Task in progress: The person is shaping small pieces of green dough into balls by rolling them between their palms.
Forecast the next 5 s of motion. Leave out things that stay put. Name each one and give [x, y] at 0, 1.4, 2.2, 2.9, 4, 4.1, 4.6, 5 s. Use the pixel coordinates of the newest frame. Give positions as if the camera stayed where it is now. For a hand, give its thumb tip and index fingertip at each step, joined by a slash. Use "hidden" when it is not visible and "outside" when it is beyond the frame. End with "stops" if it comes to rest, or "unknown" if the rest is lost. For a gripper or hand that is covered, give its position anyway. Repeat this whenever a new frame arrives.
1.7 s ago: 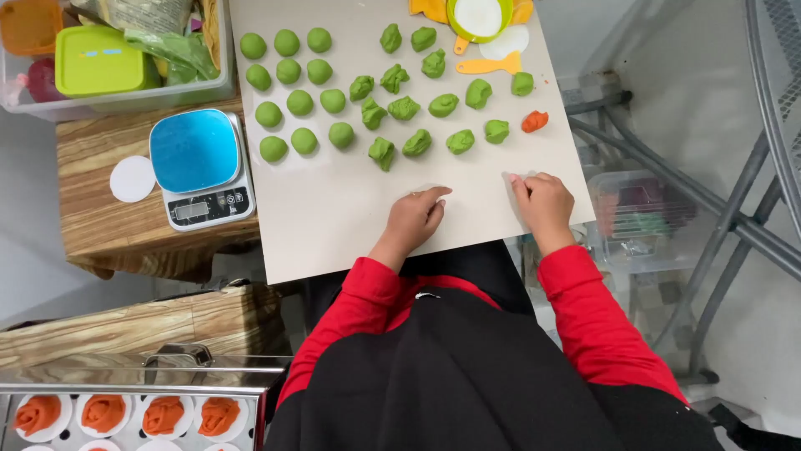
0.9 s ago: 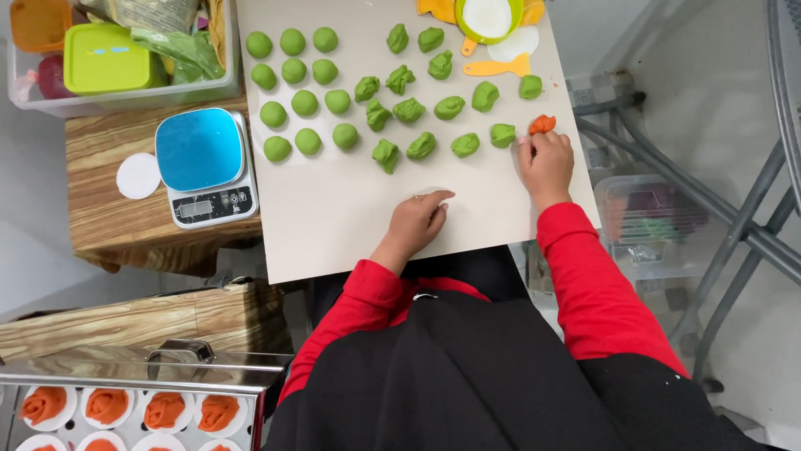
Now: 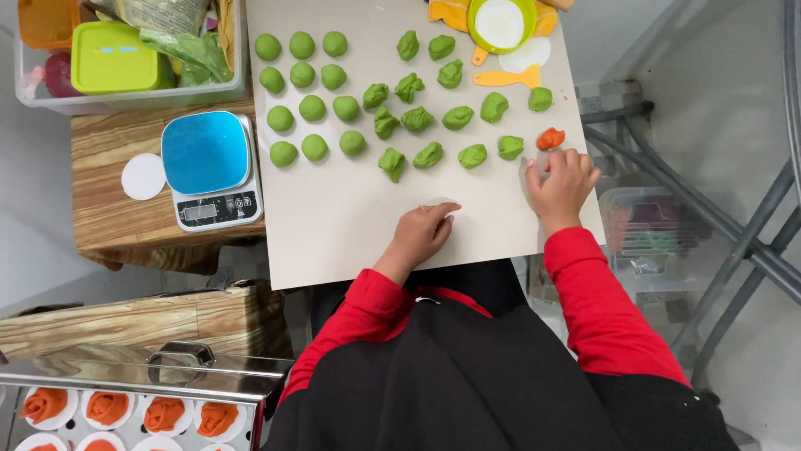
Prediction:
green dough ball: hidden [479, 212] [409, 201] [408, 212] [418, 204] [413, 208] [431, 205] [429, 201]
left hand: [448, 218]/[457, 208] [453, 221]/[446, 193] [420, 196]/[420, 183] [437, 202]/[421, 216] [433, 200]/[426, 190] [429, 198]/[432, 196] [417, 199]/[417, 191] [444, 210]/[423, 184]
right hand: [534, 162]/[548, 174] [475, 221]/[483, 205] [432, 205]/[433, 204] [435, 202]/[436, 202] [438, 198]/[435, 200] [442, 196]/[434, 194] [429, 214]/[431, 194] [433, 210]/[437, 196]

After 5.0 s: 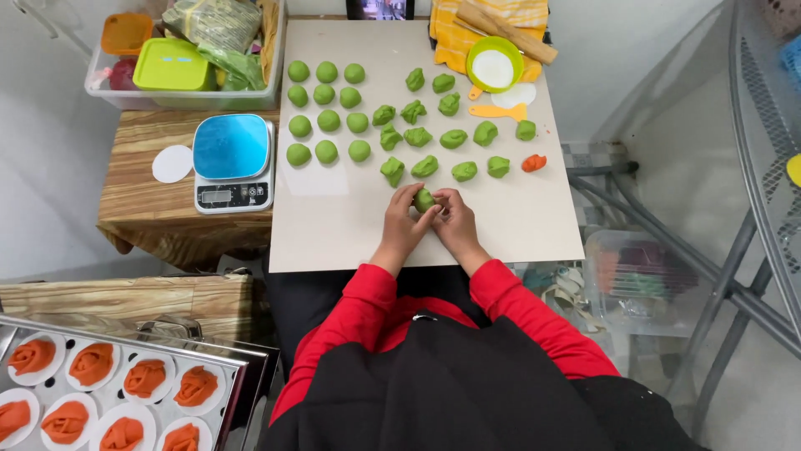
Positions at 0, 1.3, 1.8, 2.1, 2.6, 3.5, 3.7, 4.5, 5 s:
green dough ball: [424, 199] [516, 217] hidden hidden hidden [541, 207] hidden hidden hidden
left hand: [437, 207]/[421, 182] [413, 192]/[406, 168] [414, 187]/[416, 172] [418, 187]/[423, 176] [417, 188]/[423, 181] [423, 195]/[426, 186] stops
right hand: [428, 210]/[433, 197] [509, 214]/[513, 213] [516, 185]/[523, 202] [510, 196]/[533, 206] [514, 201]/[521, 208] [527, 202]/[542, 207] [510, 187]/[523, 197] [513, 182]/[531, 198] [522, 179]/[535, 185]

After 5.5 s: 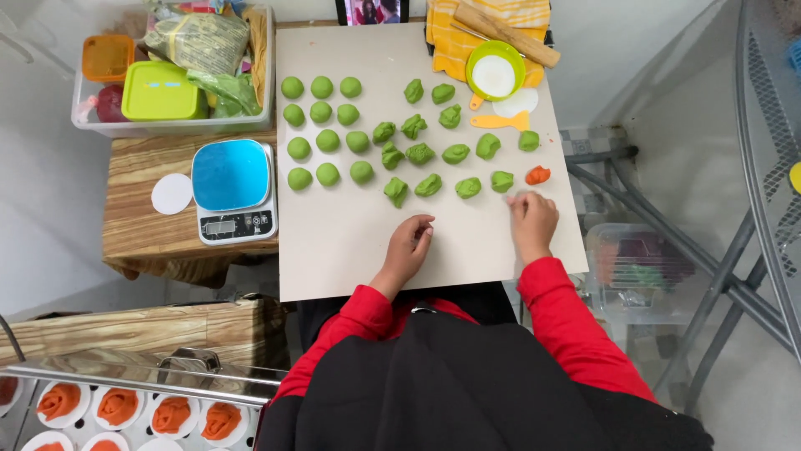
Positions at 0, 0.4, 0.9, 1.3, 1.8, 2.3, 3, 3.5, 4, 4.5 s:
green dough ball: hidden hidden [519, 220] [517, 226] [514, 233] [524, 230] [522, 219] [386, 83] stops
green dough piece: [413, 90] [413, 90] [413, 90] [413, 90] [413, 90] [413, 90] [413, 90] [411, 92] [410, 94] [423, 155]
left hand: [430, 229]/[432, 220] [430, 230]/[433, 220] [429, 231]/[433, 222] [428, 231]/[432, 221] [431, 231]/[434, 221] [423, 224]/[428, 217] [331, 208]/[312, 193] [327, 210]/[307, 198] [314, 204]/[321, 204] [328, 205]/[332, 203]
right hand: [513, 199]/[519, 209] [522, 198]/[529, 206] [502, 213]/[510, 216] [512, 200]/[516, 210] [498, 232]/[510, 228] [505, 223]/[524, 231] [517, 230]/[512, 208] [381, 95]/[378, 70] [406, 103]/[404, 88] [413, 156]/[409, 148]

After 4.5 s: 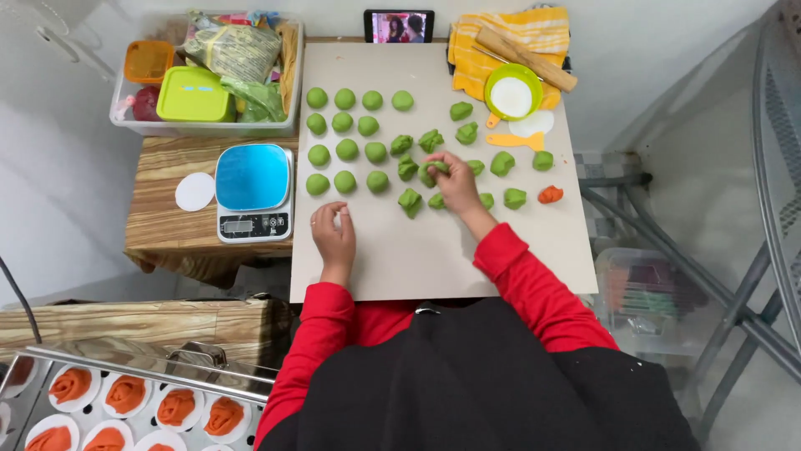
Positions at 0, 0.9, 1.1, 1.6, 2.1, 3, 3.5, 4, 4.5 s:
green dough piece: [438, 167] [372, 224] [369, 226] [371, 222] [367, 220] [411, 234] [412, 238] [403, 243] [422, 243]
green dough piece: [400, 144] [400, 144] [400, 144] [398, 135] [535, 217] stops
left hand: [342, 210]/[346, 208] [369, 227]/[365, 211] [380, 227]/[365, 213] [366, 221]/[369, 206] [373, 222]/[365, 206] [407, 239]/[412, 227] [424, 254]/[410, 223] [397, 244]/[407, 239] [408, 254]/[410, 223]
right hand: [428, 167]/[425, 159] [406, 216]/[407, 195] [407, 210]/[405, 193] [397, 138]/[397, 133] [528, 222]/[535, 207] [409, 249]/[419, 237] [420, 235]/[425, 249] [407, 252]/[424, 256] [423, 243]/[426, 253]

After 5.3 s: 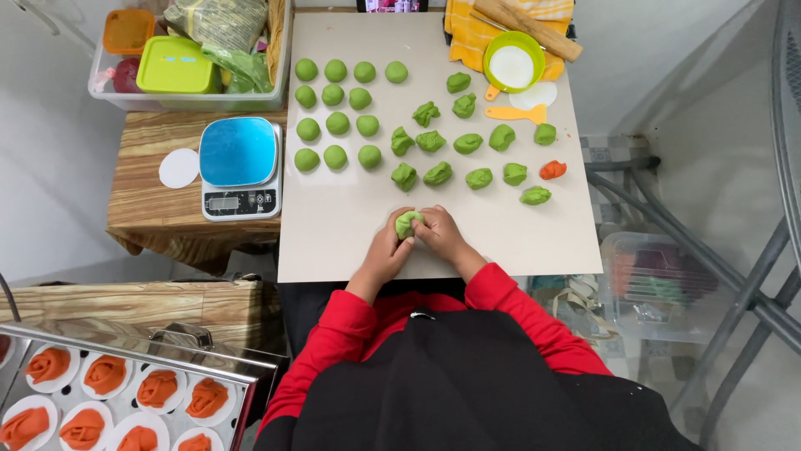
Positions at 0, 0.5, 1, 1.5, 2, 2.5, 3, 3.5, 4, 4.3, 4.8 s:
green dough piece: [408, 224] [400, 221] [409, 227] [401, 230] [411, 222] [398, 226] [407, 227] [394, 224] stops
left hand: [412, 238]/[412, 204] [397, 220]/[404, 211] [413, 243]/[413, 207] [398, 218]/[412, 210] [413, 231]/[415, 204] [393, 232]/[409, 215] [404, 227]/[412, 206] [390, 226]/[398, 211] [396, 225]/[401, 212] [382, 223]/[389, 205] [398, 228]/[392, 209]
right hand: [410, 221]/[422, 234] [407, 227]/[413, 243] [403, 228]/[418, 234] [396, 254]/[414, 238] [406, 225]/[419, 233] [402, 229]/[413, 237] [406, 230]/[414, 235] [409, 213]/[404, 218] [398, 220]/[403, 214] stops

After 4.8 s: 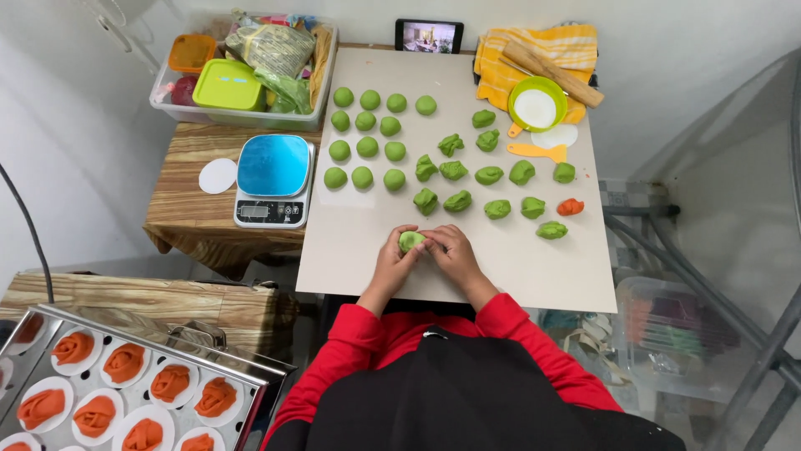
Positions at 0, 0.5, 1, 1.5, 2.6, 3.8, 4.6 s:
left hand: [419, 249]/[414, 230] [399, 238]/[404, 224] [406, 241]/[410, 232] [425, 253]/[424, 233] [424, 239]/[421, 214] [426, 241]/[429, 221] [429, 241]/[434, 225]
right hand: [422, 240]/[419, 233] [415, 250]/[411, 227] [412, 256]/[420, 226] [415, 259]/[412, 227] [468, 237]/[489, 240] [595, 222]/[610, 214] [597, 219]/[629, 200]

